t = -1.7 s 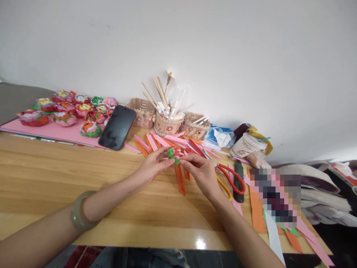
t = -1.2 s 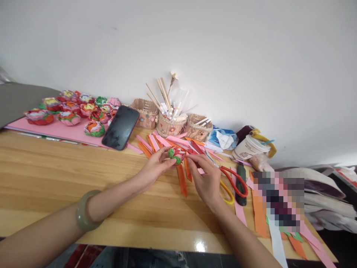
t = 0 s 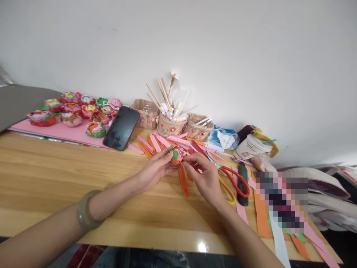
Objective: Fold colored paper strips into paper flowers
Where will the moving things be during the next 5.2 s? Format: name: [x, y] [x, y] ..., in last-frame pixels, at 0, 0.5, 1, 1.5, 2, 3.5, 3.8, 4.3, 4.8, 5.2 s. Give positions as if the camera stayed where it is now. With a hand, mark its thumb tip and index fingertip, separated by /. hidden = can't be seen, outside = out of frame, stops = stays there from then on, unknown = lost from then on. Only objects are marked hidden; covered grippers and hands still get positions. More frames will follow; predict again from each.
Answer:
left hand: [175, 153]/[176, 154] [175, 154]/[177, 149] [180, 161]/[181, 149] [181, 162]/[182, 150] [180, 161]/[180, 150] [180, 161]/[180, 149] [179, 160]/[180, 149] [180, 162]/[178, 149] [180, 163]/[178, 149] [182, 167]/[181, 151]
right hand: [184, 162]/[182, 161] [181, 164]/[181, 168] [182, 164]/[180, 167] [186, 165]/[181, 167] [185, 165]/[180, 167] [180, 165]/[180, 167] [183, 162]/[181, 167] [181, 165]/[180, 167] [181, 165]/[179, 167] [178, 167]/[181, 171]

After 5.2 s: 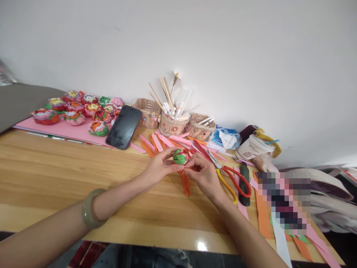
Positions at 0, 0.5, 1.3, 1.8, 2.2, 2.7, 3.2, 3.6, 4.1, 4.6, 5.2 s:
left hand: [184, 167]/[183, 150] [180, 156]/[176, 147] [176, 151]/[178, 152] [176, 151]/[178, 156] [185, 165]/[183, 147] [182, 161]/[182, 149] [183, 163]/[181, 149] stops
right hand: [180, 167]/[183, 171] [190, 161]/[184, 159] [188, 160]/[185, 156] [186, 163]/[183, 163] [190, 161]/[189, 166] [189, 163]/[185, 167] [189, 164]/[184, 165] [189, 162]/[186, 170] stops

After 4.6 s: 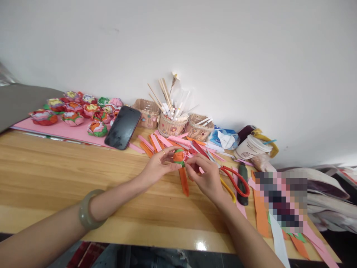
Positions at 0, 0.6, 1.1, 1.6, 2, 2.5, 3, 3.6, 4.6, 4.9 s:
left hand: [183, 166]/[180, 150] [182, 166]/[181, 149] [183, 169]/[183, 151] [182, 167]/[181, 150] [183, 168]/[182, 151] [184, 169]/[181, 151] [184, 170]/[180, 152] [184, 170]/[180, 152] [180, 157]/[176, 145] [179, 157]/[178, 147]
right hand: [187, 164]/[185, 168] [187, 162]/[186, 169] [185, 168]/[186, 169] [187, 163]/[187, 169] [184, 166]/[187, 170] [183, 166]/[185, 170] [184, 165]/[184, 169] [183, 165]/[184, 169] [191, 164]/[183, 160] [195, 160]/[189, 157]

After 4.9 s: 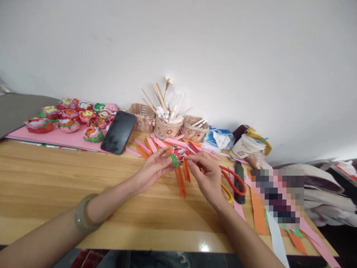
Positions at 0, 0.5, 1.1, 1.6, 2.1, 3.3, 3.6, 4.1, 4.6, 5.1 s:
left hand: [173, 158]/[173, 149] [177, 164]/[175, 149] [178, 167]/[178, 152] [178, 166]/[177, 151] [177, 166]/[177, 151] [179, 171]/[178, 154] [178, 171]/[177, 154] [178, 172]/[177, 154] [177, 166]/[172, 152] [176, 162]/[171, 150]
right hand: [189, 160]/[183, 158] [185, 163]/[182, 163] [187, 165]/[182, 168] [186, 161]/[183, 171] [182, 162]/[183, 172] [180, 168]/[183, 172] [180, 167]/[184, 171] [180, 168]/[184, 172] [186, 162]/[182, 161] [186, 164]/[179, 161]

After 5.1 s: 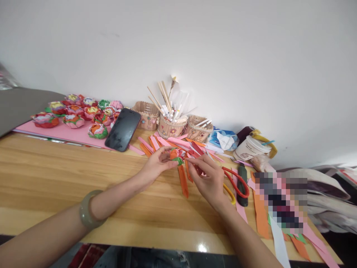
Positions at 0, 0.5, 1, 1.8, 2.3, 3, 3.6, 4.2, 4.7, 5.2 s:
left hand: [179, 161]/[175, 149] [181, 168]/[177, 151] [182, 165]/[181, 152] [182, 166]/[180, 152] [181, 166]/[179, 153] [182, 168]/[180, 154] [182, 168]/[180, 153] [180, 163]/[176, 150] stops
right hand: [190, 164]/[183, 160] [189, 160]/[184, 160] [187, 163]/[185, 165] [189, 161]/[189, 170] [185, 162]/[186, 170] [185, 165]/[187, 170] [185, 163]/[185, 169] [192, 157]/[187, 160] [189, 165]/[180, 158] [192, 158]/[188, 159]

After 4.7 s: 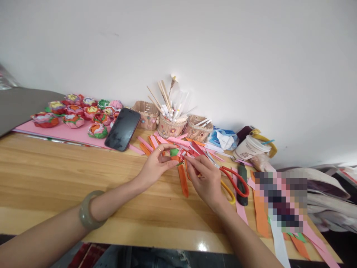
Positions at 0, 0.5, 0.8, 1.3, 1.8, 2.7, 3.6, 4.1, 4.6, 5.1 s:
left hand: [179, 161]/[174, 149] [180, 162]/[179, 151] [181, 165]/[176, 138] [181, 163]/[181, 149] [181, 165]/[180, 150] [180, 163]/[179, 150] [181, 166]/[180, 152] [182, 166]/[181, 152] [182, 167]/[180, 153] [182, 166]/[177, 153]
right hand: [189, 165]/[180, 157] [192, 158]/[188, 159] [191, 158]/[186, 159] [187, 162]/[184, 166] [190, 163]/[183, 163] [187, 163]/[185, 169] [186, 164]/[185, 170] [184, 165]/[185, 170] [183, 165]/[185, 170] [186, 162]/[183, 164]

